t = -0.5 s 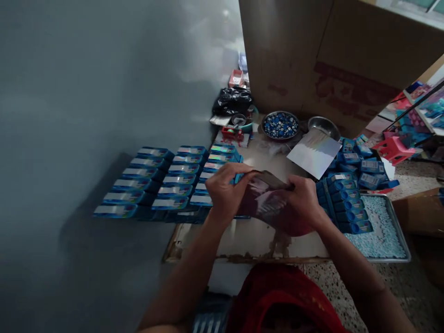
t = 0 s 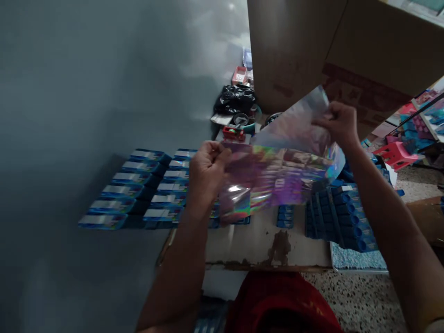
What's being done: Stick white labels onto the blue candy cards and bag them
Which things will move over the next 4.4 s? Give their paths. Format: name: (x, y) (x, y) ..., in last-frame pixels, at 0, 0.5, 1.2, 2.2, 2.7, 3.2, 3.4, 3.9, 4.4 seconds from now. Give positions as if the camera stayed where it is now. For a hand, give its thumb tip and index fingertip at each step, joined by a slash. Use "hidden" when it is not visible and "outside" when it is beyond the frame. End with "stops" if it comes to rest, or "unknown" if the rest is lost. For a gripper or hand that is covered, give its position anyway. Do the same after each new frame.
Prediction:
holographic label sheet: (271, 180) (276, 193) (283, 211) (288, 251) (252, 253) (276, 256) (277, 252) (278, 263) (285, 261)
holographic label sheet: (298, 131) (344, 151) (323, 164) stops
right hand: (305, 120)/(324, 122) (310, 116)/(319, 118) (286, 208)/(283, 206) (294, 237)/(295, 230) (300, 256)/(299, 252) unknown

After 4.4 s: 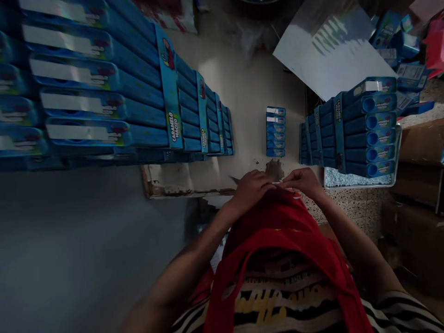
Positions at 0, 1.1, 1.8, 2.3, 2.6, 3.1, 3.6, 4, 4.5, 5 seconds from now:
holographic label sheet: (276, 188) (275, 185) (271, 186) (266, 183) (265, 181) (264, 182) (265, 179) stops
left hand: (274, 184)/(275, 185) (271, 180)/(271, 177) (266, 182)/(263, 185) (259, 178)/(258, 184) (257, 177)/(256, 181) (254, 180)/(255, 178) (250, 174)/(250, 175) (258, 169)/(255, 172) (253, 171)/(252, 173) (247, 173)/(247, 175)
right hand: (279, 187)/(283, 183) (278, 177)/(279, 181) (275, 179)/(272, 179) (273, 177)/(267, 176) (268, 176)/(264, 177) (270, 175)/(267, 179) (262, 176)/(258, 174) (265, 170)/(265, 173) (257, 178)/(254, 171) (252, 181)/(252, 180)

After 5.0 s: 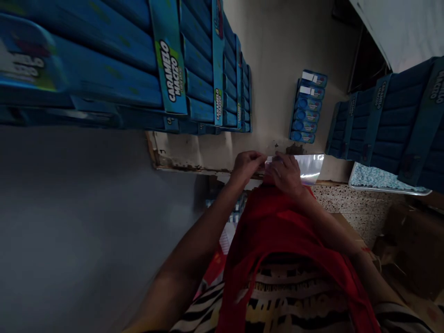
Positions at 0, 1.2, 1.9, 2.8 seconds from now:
holographic label sheet: (290, 169) (285, 157) stops
small white label strip: hidden (298, 125) (302, 109) (304, 108)
left hand: (267, 157)/(266, 159) (280, 114)/(287, 128) (297, 104)/(291, 111) (294, 106)/(287, 106)
right hand: (271, 167)/(270, 165) (300, 123)/(305, 128) (309, 107)/(311, 116) (311, 107)/(323, 110)

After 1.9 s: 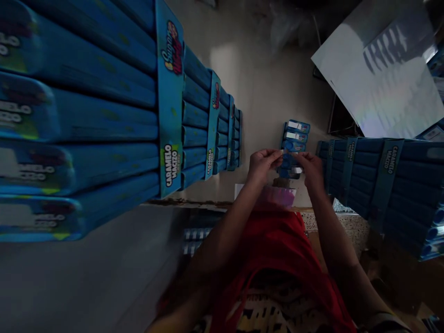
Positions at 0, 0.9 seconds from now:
left hand: (284, 150)/(278, 152) (281, 143)/(275, 142)
right hand: (294, 153)/(297, 157) (296, 145)/(307, 148)

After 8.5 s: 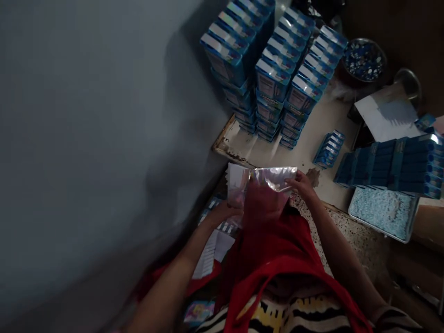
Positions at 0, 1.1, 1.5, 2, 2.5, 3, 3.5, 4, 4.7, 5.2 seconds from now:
holographic label sheet: (260, 192) (326, 163) (325, 165) (324, 162) (328, 160) (349, 152) stops
small white label strip: hidden hidden hidden hidden (331, 156) (326, 157) (321, 156) (320, 158) (325, 163) (320, 161)
left hand: (244, 212)/(240, 212) (301, 161)/(298, 164) (301, 162)/(299, 166) (298, 164)/(296, 167) (308, 157)/(305, 154) (321, 155)/(313, 155) (317, 153)/(312, 150) (313, 158)/(307, 156) (324, 161)/(315, 165) (315, 160)/(311, 162)
right hand: (286, 181)/(286, 173) (323, 173)/(319, 168) (302, 172)/(300, 164) (304, 176)/(300, 174) (333, 158)/(333, 164) (330, 158)/(329, 163) (326, 158)/(323, 162) (324, 158)/(330, 163) (329, 162)/(332, 165) (324, 164)/(330, 164)

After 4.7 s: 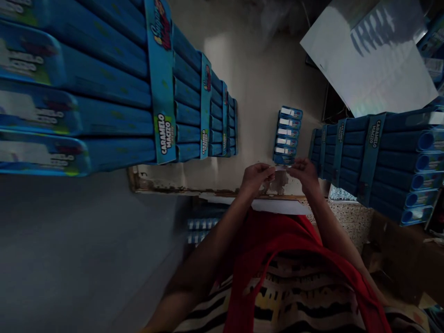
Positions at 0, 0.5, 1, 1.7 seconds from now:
holographic label sheet: (267, 205) (267, 205) (267, 205) (283, 196)
small white label strip: (280, 168) (278, 160) stops
left hand: (278, 166)/(272, 169) (272, 159)/(269, 162) (270, 171)/(265, 167) (272, 185)/(276, 179)
right hand: (285, 166)/(295, 161) (286, 160)/(293, 158) (292, 163)/(299, 164) (290, 182)/(286, 182)

